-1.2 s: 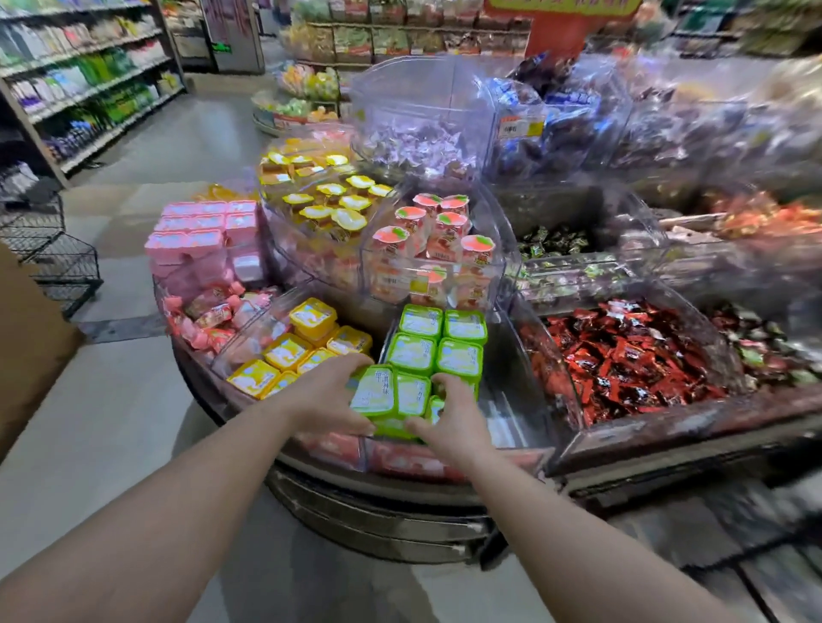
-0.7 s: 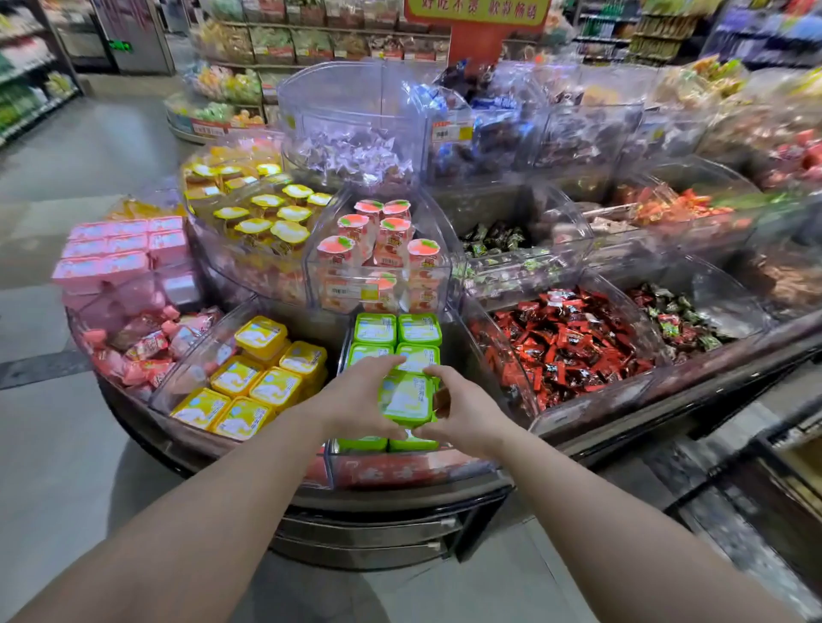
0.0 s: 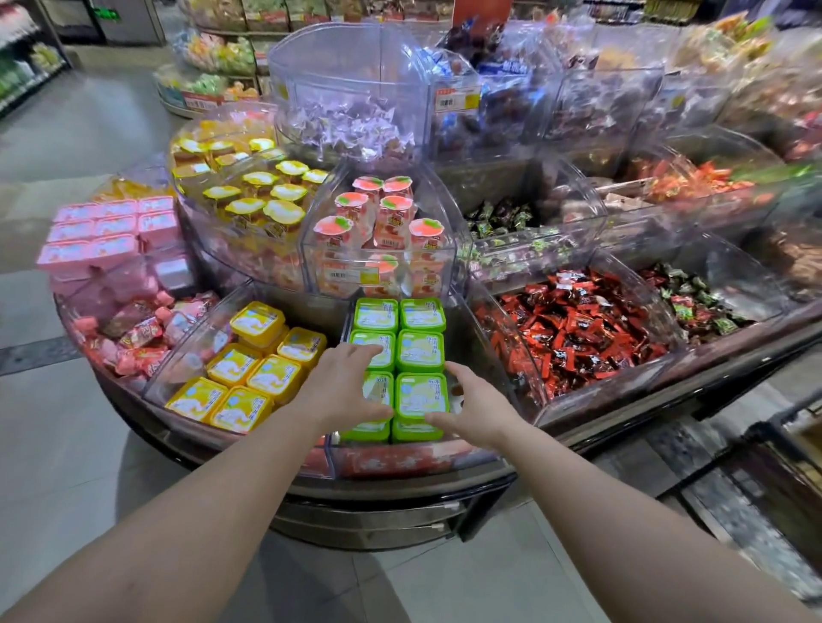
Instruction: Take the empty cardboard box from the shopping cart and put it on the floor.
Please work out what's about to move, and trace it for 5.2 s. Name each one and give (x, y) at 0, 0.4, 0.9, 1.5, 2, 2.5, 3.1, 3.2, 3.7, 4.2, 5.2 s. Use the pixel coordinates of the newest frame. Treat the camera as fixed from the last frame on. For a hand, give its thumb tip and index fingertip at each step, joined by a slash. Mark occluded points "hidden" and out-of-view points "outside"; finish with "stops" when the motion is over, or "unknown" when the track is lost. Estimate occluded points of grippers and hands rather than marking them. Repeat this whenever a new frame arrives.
open cardboard box: (794, 475) (794, 475) (794, 475) (794, 475) (794, 475) (794, 475) outside outside outside outside hidden
left hand: (394, 407)/(379, 342) (462, 368)/(441, 325) outside outside outside outside outside/(797, 492) outside/(802, 487) outside outside unknown
right hand: (424, 415)/(446, 357) (481, 380)/(501, 341) outside outside outside outside outside outside outside outside outside

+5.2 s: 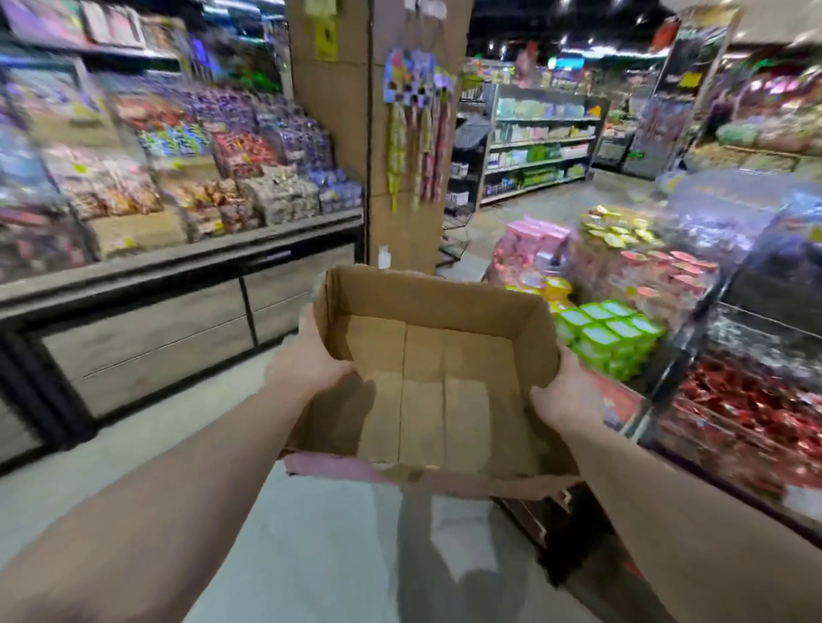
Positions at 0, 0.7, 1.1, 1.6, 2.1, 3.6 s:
open cardboard box: (434, 385) (357, 290) (353, 244) (386, 218) (434, 211) (483, 224)
left hand: (359, 360)/(309, 301) (310, 272)/(281, 246) (318, 230)/(290, 210) (362, 204)/(346, 189) (413, 200)/(398, 193) (472, 222)/(455, 221)
right hand: (532, 389)/(557, 350) (415, 275)/(426, 254) (398, 230)/(406, 219) (423, 213)/(430, 212) (463, 203)/(470, 202) (497, 214)/(497, 216)

